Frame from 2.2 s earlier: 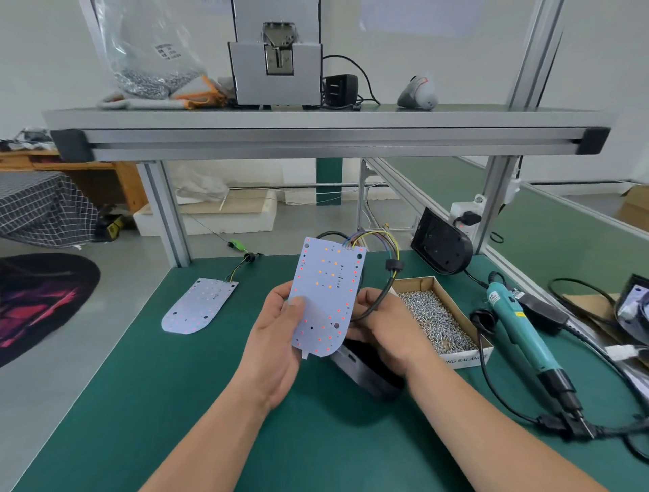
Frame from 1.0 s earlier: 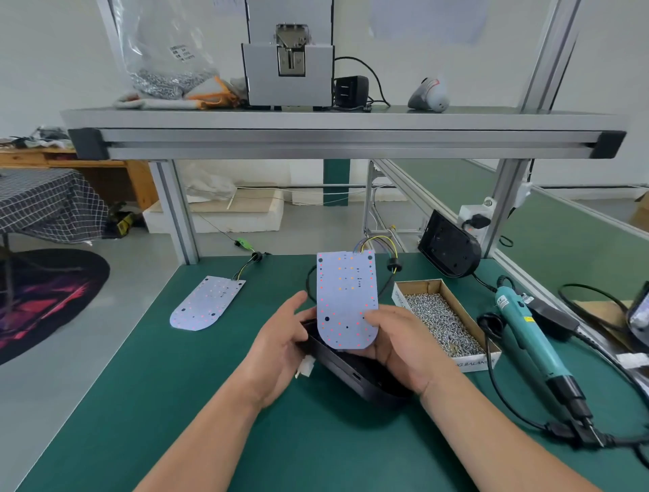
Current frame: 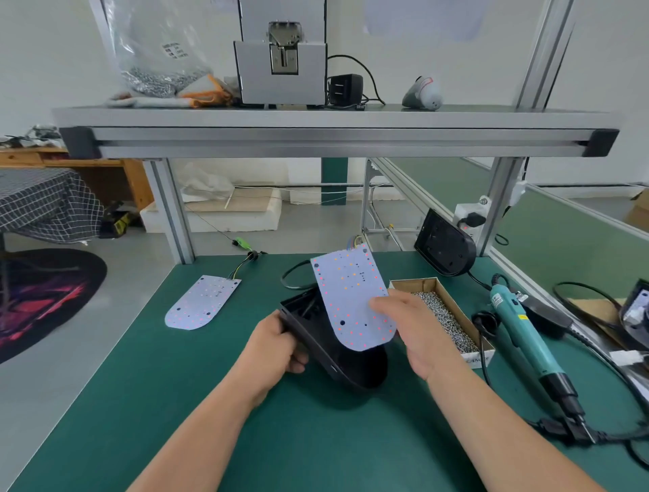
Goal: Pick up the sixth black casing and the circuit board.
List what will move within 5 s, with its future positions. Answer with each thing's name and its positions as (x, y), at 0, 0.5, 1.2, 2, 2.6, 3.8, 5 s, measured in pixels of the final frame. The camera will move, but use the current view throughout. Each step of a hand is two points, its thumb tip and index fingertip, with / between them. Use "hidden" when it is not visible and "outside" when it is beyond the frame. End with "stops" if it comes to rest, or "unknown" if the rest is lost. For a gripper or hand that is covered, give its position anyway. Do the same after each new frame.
white LED circuit board: (354, 297) (349, 303) (367, 296) (351, 303) (367, 294) (354, 326) (361, 353)
black plastic casing: (335, 345) (345, 337) (357, 324) (342, 331) (349, 321) (310, 334) (320, 330)
black cable with white connector: (287, 276) (300, 317) (277, 341) (255, 343) (286, 317) (270, 357) (250, 375)
left hand: (285, 348)/(305, 334) (285, 337)/(307, 324) (274, 293)/(261, 297) (257, 299)/(250, 316) (299, 309)/(305, 313) (269, 329)/(273, 313) (286, 307)/(289, 309)
right hand: (370, 304)/(360, 305) (361, 306)/(351, 305) (375, 301)/(365, 301) (363, 306)/(349, 310) (378, 298)/(362, 294) (373, 326)/(354, 304) (319, 292)/(328, 286)

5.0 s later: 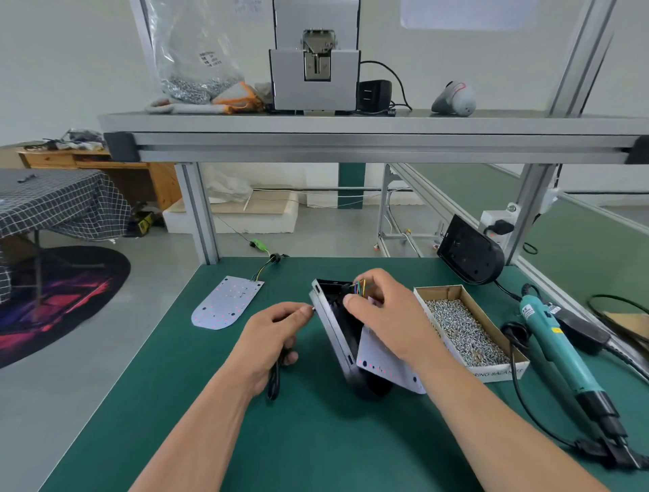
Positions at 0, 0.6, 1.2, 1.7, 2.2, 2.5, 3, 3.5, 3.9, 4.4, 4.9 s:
white LED circuit board: (387, 360) (376, 366) (377, 363) (378, 364) (372, 366) (372, 368) (366, 370) (370, 364) (370, 363) (387, 359) (379, 367)
black plastic casing: (345, 335) (329, 337) (331, 339) (330, 337) (327, 326) (327, 327) (323, 317) (328, 315) (330, 315) (339, 314) (338, 308)
black cable with white connector: (275, 377) (288, 360) (286, 356) (285, 358) (285, 356) (296, 354) stops
left hand: (311, 311)/(314, 313) (297, 297)/(309, 296) (306, 311)/(301, 289) (299, 300)/(300, 291) (298, 303)/(296, 289) (311, 306)/(319, 298) (301, 297)/(313, 295) (304, 298)/(313, 295) (307, 298)/(316, 296) (304, 303)/(315, 293) (299, 308)/(304, 297)
right hand: (346, 297)/(354, 291) (324, 306)/(325, 296) (328, 302)/(328, 296) (321, 300)/(318, 289) (323, 298)/(314, 292) (320, 295)/(318, 286) (313, 303)/(311, 309) (311, 301)/(315, 309) (318, 300)/(325, 308) (322, 300)/(306, 300) (346, 286)/(348, 269)

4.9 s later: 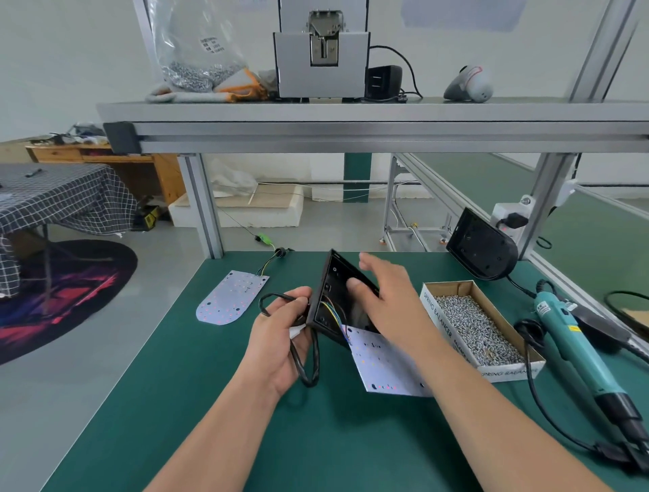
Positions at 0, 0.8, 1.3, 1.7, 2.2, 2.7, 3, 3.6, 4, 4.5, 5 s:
white LED circuit board: (387, 365) (380, 344) (365, 378) (368, 390) (384, 352) (391, 332) (388, 339) (393, 345) (386, 348) (391, 344) (385, 343)
black plastic casing: (345, 304) (366, 311) (364, 316) (362, 311) (376, 341) (388, 340) (385, 340) (390, 345) (387, 347) (392, 345) (385, 342)
black cable with white connector: (304, 353) (309, 364) (307, 387) (309, 388) (315, 384) (324, 389) (326, 391) (329, 386) (328, 400) (319, 403) (329, 411)
left hand: (305, 303)/(310, 293) (311, 295)/(326, 303) (326, 297)/(318, 329) (329, 298)/(335, 327) (333, 303)/(353, 289) (339, 320)/(356, 288) (333, 324)/(356, 293) (343, 323)/(353, 281) (341, 331)/(357, 314) (339, 330)/(364, 308) (360, 317)/(364, 304)
right hand: (353, 282)/(355, 264) (378, 295)/(382, 314) (386, 312)/(396, 276) (355, 349)/(358, 303) (383, 303)/(383, 281) (393, 285)/(398, 268) (387, 297)/(383, 277) (394, 301)/(392, 280) (386, 303)/(390, 278) (391, 301)/(395, 262) (388, 296)/(389, 291)

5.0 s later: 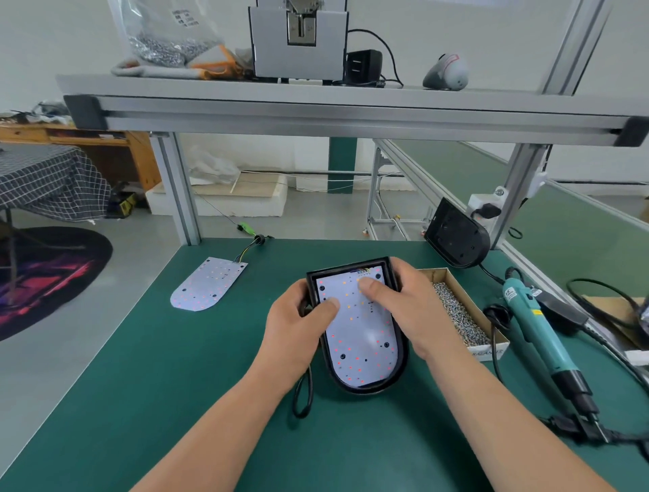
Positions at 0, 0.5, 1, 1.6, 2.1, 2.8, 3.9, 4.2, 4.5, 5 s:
white LED circuit board: (359, 327) (353, 337) (351, 337) (363, 356) (366, 342) (368, 353) (374, 356) stops
black plastic casing: (359, 326) (354, 337) (352, 338) (365, 355) (370, 341) (370, 353) (377, 355) stops
black cable with white connector: (302, 392) (287, 397) (282, 395) (289, 360) (281, 352) (310, 357) (303, 367) (306, 366) (276, 374) (276, 374)
teal electric screwdriver: (544, 339) (544, 339) (544, 339) (544, 339) (544, 339) (544, 339) (544, 336) (565, 337) (561, 334) (555, 329)
left hand: (334, 301)/(339, 288) (330, 304)/(337, 295) (324, 292)/(332, 306) (283, 287)/(265, 273) (270, 318)/(273, 282) (298, 312)/(308, 289) (294, 317)/(296, 295) (299, 333)/(305, 305) (270, 312)/(282, 296) (258, 302)/(267, 289)
right hand: (363, 281)/(364, 276) (358, 287)/(355, 284) (360, 308)/(357, 292) (368, 328)/(363, 311) (373, 320)/(367, 306) (367, 330)/(379, 300) (526, 351)/(551, 336) (550, 341)/(550, 349) (546, 335)/(542, 339) (545, 328)/(530, 324)

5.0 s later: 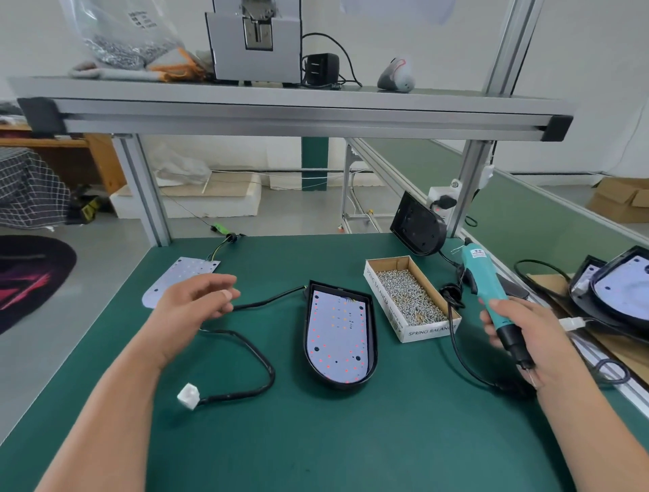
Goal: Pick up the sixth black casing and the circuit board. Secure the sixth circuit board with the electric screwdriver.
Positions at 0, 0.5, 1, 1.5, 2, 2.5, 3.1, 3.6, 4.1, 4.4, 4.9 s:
teal electric screwdriver: (495, 302) (486, 294) (487, 292) (489, 292) (490, 292) (492, 292) (449, 263) (427, 260) (420, 268) stops
small silver screw: hidden hidden hidden hidden hidden hidden (341, 297) (333, 320) (335, 327) (337, 330) (338, 334)
left hand: (229, 295)/(238, 283) (278, 266)/(291, 265) (411, 323)/(421, 320) (410, 309)/(417, 311) (404, 316)/(417, 314) (409, 285)/(419, 288) (337, 302)/(346, 295) (331, 332)/(334, 324) (332, 338)/(336, 328) stops
right hand: (489, 302)/(478, 300) (480, 295)/(466, 295) (481, 293)/(468, 292) (483, 294)/(469, 292) (483, 294)/(468, 292) (485, 289)/(470, 292) (432, 248)/(429, 249) (414, 231)/(415, 237) (406, 240)/(409, 247) stops

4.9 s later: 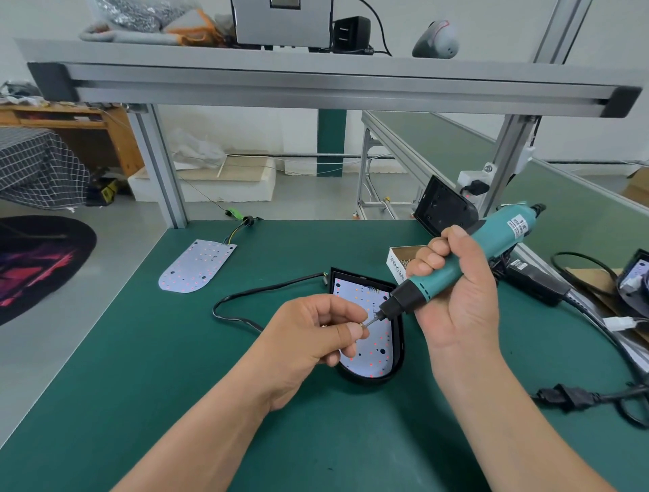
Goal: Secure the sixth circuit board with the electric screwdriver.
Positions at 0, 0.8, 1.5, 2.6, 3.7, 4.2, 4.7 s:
white LED circuit board: (367, 329) (367, 329) (367, 329) (362, 327) (357, 328) (361, 340) (365, 346)
black plastic casing: (369, 327) (369, 327) (369, 327) (366, 327) (361, 328) (364, 339) (368, 345)
teal electric screwdriver: (461, 261) (462, 263) (452, 267) (438, 269) (424, 267) (434, 269) (447, 271)
small silver screw: (364, 326) (367, 331) (366, 339) (362, 353) (360, 354) (365, 367) (372, 361)
left hand: (355, 334)/(360, 322) (363, 340)/(368, 329) (357, 343)/(365, 329) (336, 330)/(315, 336) (334, 331)/(312, 331) (339, 348)/(313, 352) (336, 303)/(306, 347)
right hand: (443, 230)/(447, 239) (441, 232)/(445, 240) (431, 238)/(435, 249) (405, 256)/(413, 263) (372, 277)/(385, 285) (402, 268)/(396, 265) (428, 250)/(424, 257)

